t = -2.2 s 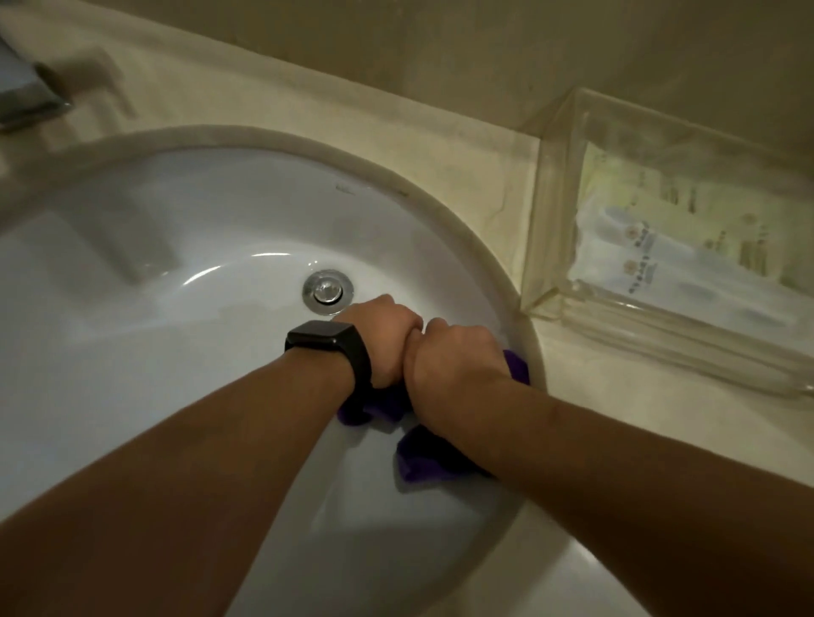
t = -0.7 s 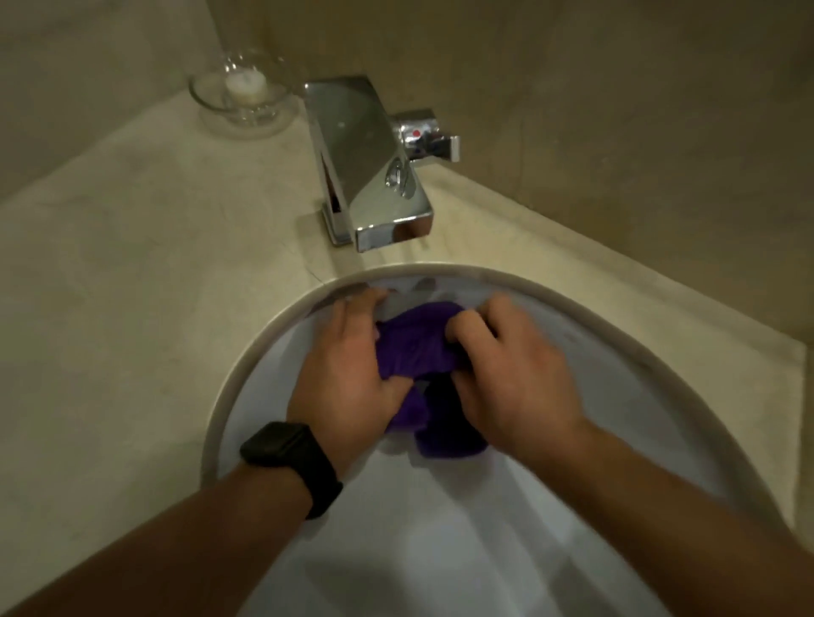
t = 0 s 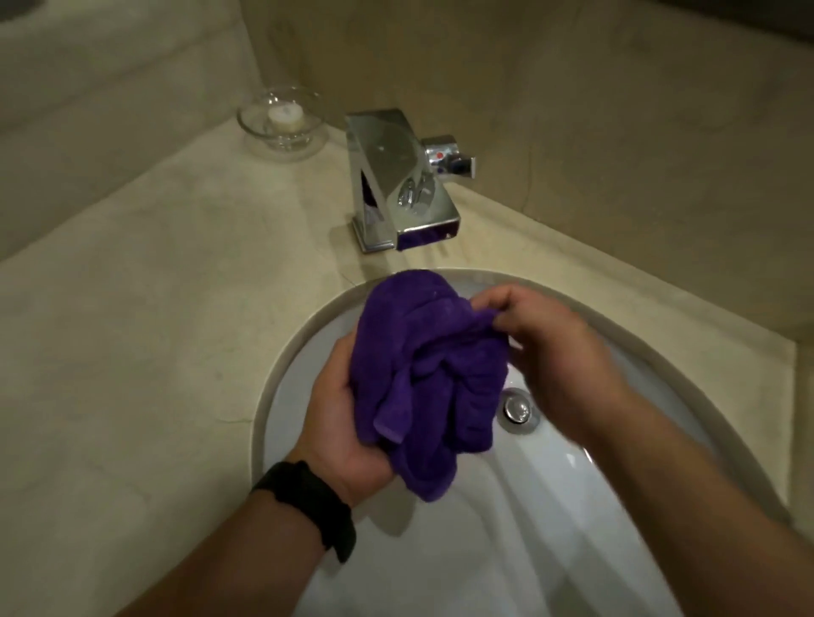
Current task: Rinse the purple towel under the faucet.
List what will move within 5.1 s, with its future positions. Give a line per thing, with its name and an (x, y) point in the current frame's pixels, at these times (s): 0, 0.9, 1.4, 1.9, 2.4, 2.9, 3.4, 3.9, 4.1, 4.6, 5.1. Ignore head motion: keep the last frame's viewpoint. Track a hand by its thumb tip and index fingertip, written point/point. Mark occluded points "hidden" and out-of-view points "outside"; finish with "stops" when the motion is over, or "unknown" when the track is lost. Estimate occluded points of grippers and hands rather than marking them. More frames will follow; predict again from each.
purple towel: (426, 375) (404, 377) (417, 377) (417, 386) (424, 354) (442, 340) (427, 334) (400, 305) (407, 321) (429, 356) (412, 392)
left hand: (386, 318)/(443, 318) (400, 334)/(368, 320) (418, 339)/(385, 323) (404, 326)/(392, 328) (405, 270)/(430, 283) (460, 303)/(441, 284) (488, 301)/(464, 288) (420, 279)/(415, 278) (437, 280)/(429, 296) (424, 290)/(431, 294) (439, 264)/(420, 290)
right hand: (491, 324)/(469, 316) (467, 135)/(438, 146) (475, 150)/(459, 137) (442, 259)/(449, 253) (418, 288)/(418, 301) (488, 307)/(424, 310) (455, 276)/(403, 288) (419, 295)/(424, 293) (414, 288)/(399, 306) (440, 279)/(405, 283) (430, 264)/(403, 285)

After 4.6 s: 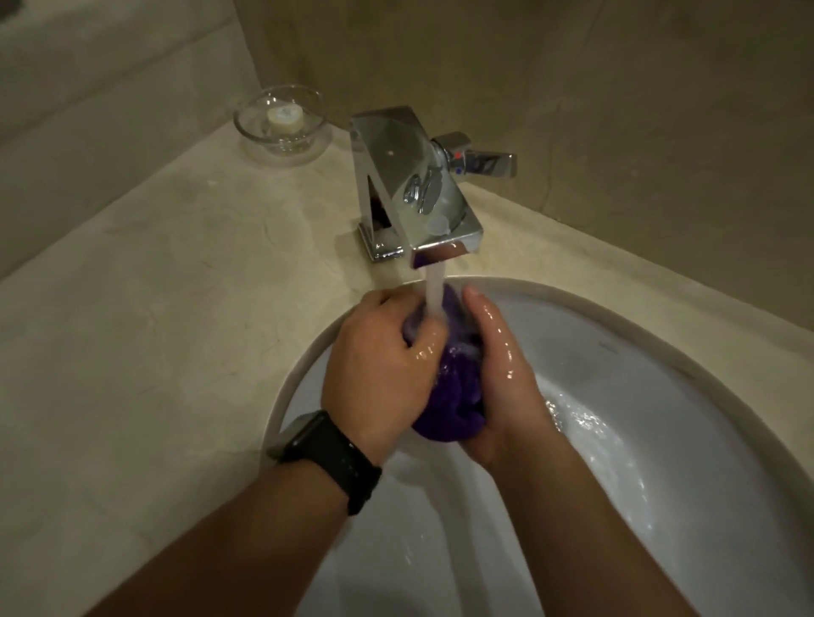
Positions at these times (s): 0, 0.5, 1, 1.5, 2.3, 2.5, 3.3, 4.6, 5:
purple towel: (448, 375) (431, 417) (435, 355) (411, 416) (430, 375) (444, 385) (432, 405) (444, 401) (451, 385)
left hand: (440, 305)/(448, 308) (458, 278)/(436, 304) (469, 316)/(458, 332) (426, 301)/(431, 315) (412, 297)/(393, 305) (455, 340)/(418, 338) (445, 313)/(436, 340) (413, 333)/(429, 343) (414, 314)/(433, 323)
right hand: (458, 293)/(419, 296) (446, 276)/(417, 298) (457, 316)/(424, 331) (439, 281)/(407, 321) (505, 336)/(445, 341) (477, 309)/(404, 318) (416, 322)/(402, 325) (504, 195)/(547, 167) (516, 134)/(496, 124)

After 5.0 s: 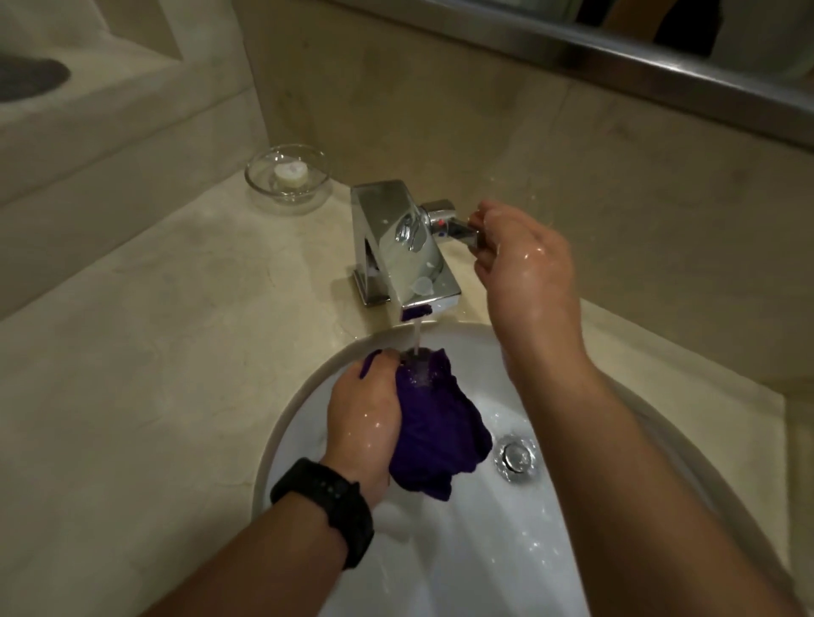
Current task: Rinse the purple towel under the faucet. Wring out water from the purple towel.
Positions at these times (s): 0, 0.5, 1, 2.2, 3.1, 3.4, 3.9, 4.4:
purple towel: (432, 422) (433, 444) (446, 458) hidden hidden hidden hidden hidden
left hand: (401, 356)/(418, 364) (428, 371)/(445, 356) (427, 401)/(438, 437) unknown
right hand: (488, 214)/(474, 199) (420, 400)/(418, 384) (464, 397)/(439, 421) unknown

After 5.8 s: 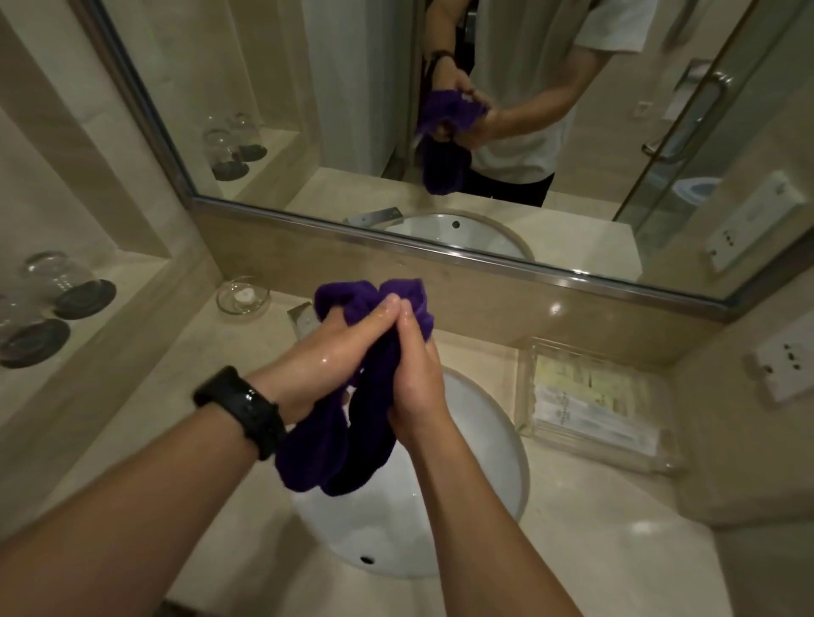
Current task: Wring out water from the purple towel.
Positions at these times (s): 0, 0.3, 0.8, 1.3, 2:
purple towel: (362, 388) (378, 370) (395, 406) (415, 343) (427, 361)
left hand: (402, 293)/(402, 325) (407, 302)/(412, 324) (344, 348)/(375, 373) (390, 367)/(429, 388) (416, 274)/(443, 294)
right hand: (392, 302)/(363, 318) (385, 296)/(360, 311) (391, 319)/(407, 332) (396, 254)/(401, 278) (398, 382)/(421, 303)

